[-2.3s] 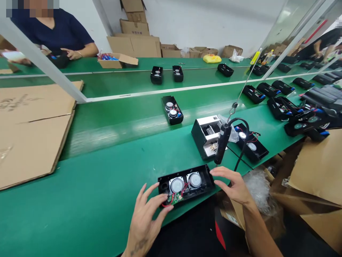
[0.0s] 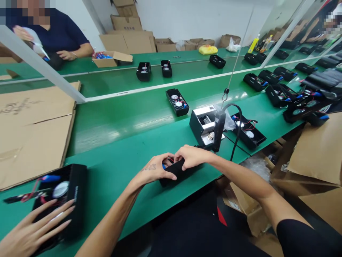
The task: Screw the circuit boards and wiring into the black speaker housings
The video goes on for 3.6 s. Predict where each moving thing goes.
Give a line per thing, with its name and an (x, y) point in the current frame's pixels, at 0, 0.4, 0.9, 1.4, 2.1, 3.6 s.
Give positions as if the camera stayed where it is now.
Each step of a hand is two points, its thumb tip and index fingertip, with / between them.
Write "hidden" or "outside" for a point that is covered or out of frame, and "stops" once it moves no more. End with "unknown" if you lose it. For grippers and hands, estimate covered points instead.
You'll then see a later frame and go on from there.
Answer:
black speaker housing: (181, 168) (181, 166) (183, 165) (184, 167) (186, 173) (182, 167)
black hanging electric screwdriver: (219, 131) (219, 131) (219, 131) (219, 131) (219, 132) (223, 120)
left hand: (176, 177)/(177, 161) (177, 176)/(175, 165) (177, 176)/(177, 159) (178, 180)/(177, 162) (176, 187)/(186, 177) (176, 179)/(180, 169)
right hand: (184, 169)/(176, 165) (183, 176)/(178, 167) (180, 176)/(176, 169) (181, 179)/(174, 172) (213, 139)/(219, 131) (209, 127)/(213, 123)

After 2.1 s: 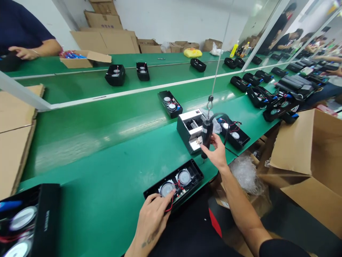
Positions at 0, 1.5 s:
black speaker housing: (174, 185) (170, 177)
black hanging electric screwdriver: (206, 137) (209, 125)
left hand: (164, 202)/(174, 190) (164, 192)/(167, 181)
right hand: (201, 145)/(206, 136) (195, 134)/(200, 129)

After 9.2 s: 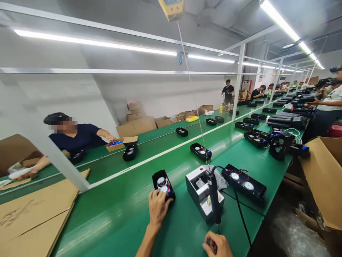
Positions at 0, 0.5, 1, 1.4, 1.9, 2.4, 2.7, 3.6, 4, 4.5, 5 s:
black speaker housing: (163, 186) (158, 179) stops
left hand: (169, 197)/(168, 197) (135, 250)/(138, 241) outside outside outside outside outside outside outside outside outside
right hand: (205, 246)/(206, 245) (206, 249)/(210, 252) unknown

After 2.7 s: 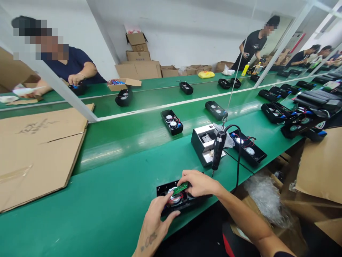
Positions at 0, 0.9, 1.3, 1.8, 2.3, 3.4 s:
black speaker housing: (182, 194) (182, 192) (181, 192) (183, 191) (183, 189) (182, 185)
left hand: (176, 208)/(172, 195) (173, 210)/(175, 211) (172, 210)/(174, 211) (171, 195)/(175, 191) (174, 209)/(179, 199) (176, 195)/(174, 184)
right hand: (186, 193)/(176, 188) (176, 203)/(169, 192) (181, 194)/(173, 187) (191, 204)/(184, 206) (191, 212)/(184, 212) (182, 194)/(174, 183)

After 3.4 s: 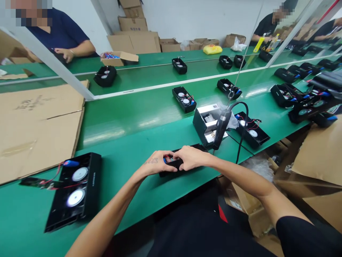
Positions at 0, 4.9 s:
black hanging electric screwdriver: (222, 128) (227, 124)
left hand: (176, 170)/(174, 160) (187, 175)/(186, 166)
right hand: (181, 169)/(174, 160) (216, 126)/(217, 122)

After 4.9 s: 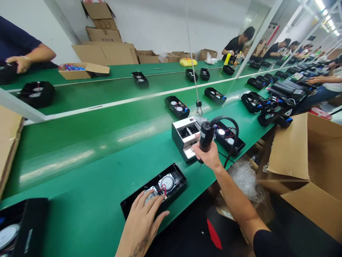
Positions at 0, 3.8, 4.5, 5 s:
black speaker housing: (19, 230) outside (125, 219) (144, 200)
black hanging electric screwdriver: (205, 138) (198, 144) stops
left hand: (165, 207)/(164, 196) outside (119, 249)/(123, 247) (136, 225)/(141, 223)

